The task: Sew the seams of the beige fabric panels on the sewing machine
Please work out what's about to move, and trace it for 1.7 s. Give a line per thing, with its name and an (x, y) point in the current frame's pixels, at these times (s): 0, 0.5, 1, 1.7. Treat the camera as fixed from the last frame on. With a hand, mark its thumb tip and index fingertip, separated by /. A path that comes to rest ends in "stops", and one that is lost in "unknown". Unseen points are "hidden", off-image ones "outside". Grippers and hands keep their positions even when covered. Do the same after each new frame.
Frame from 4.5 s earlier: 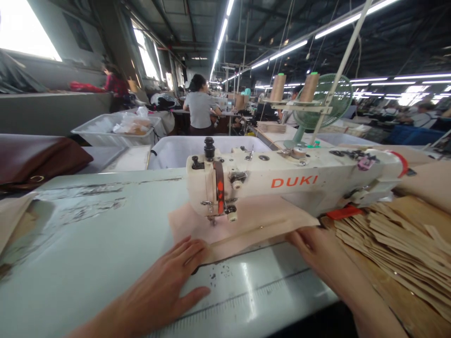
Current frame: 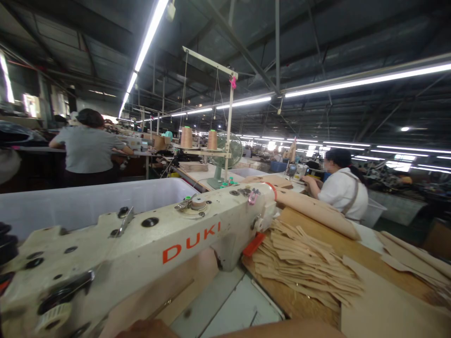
beige fabric panel with zipper: hidden hidden (160, 293) (143, 311)

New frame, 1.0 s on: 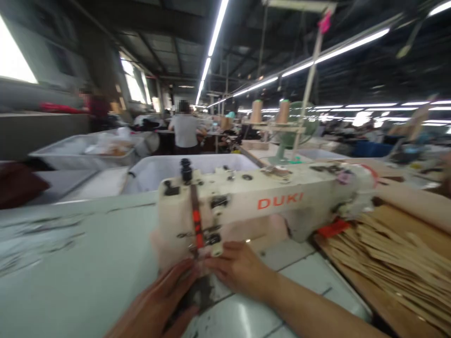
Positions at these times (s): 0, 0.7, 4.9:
beige fabric panel with zipper: (241, 233) (233, 239) (267, 326)
left hand: (192, 304)/(202, 271) (178, 318)/(193, 274) unknown
right hand: (208, 276)/(198, 270) (204, 277)/(192, 268) outside

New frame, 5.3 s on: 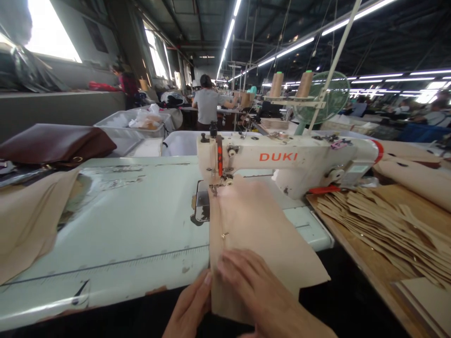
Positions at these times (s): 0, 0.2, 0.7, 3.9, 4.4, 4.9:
beige fabric panel with zipper: (255, 237) (253, 233) (249, 223) (243, 203) (251, 200) (252, 199)
left hand: (202, 284)/(212, 277) (201, 267)/(219, 269) (225, 267)/(227, 268) (209, 216)/(216, 197) (207, 233)/(220, 226) (211, 222)/(220, 218)
right hand: (229, 303)/(220, 262) (238, 288)/(222, 262) (234, 260)/(226, 270) unknown

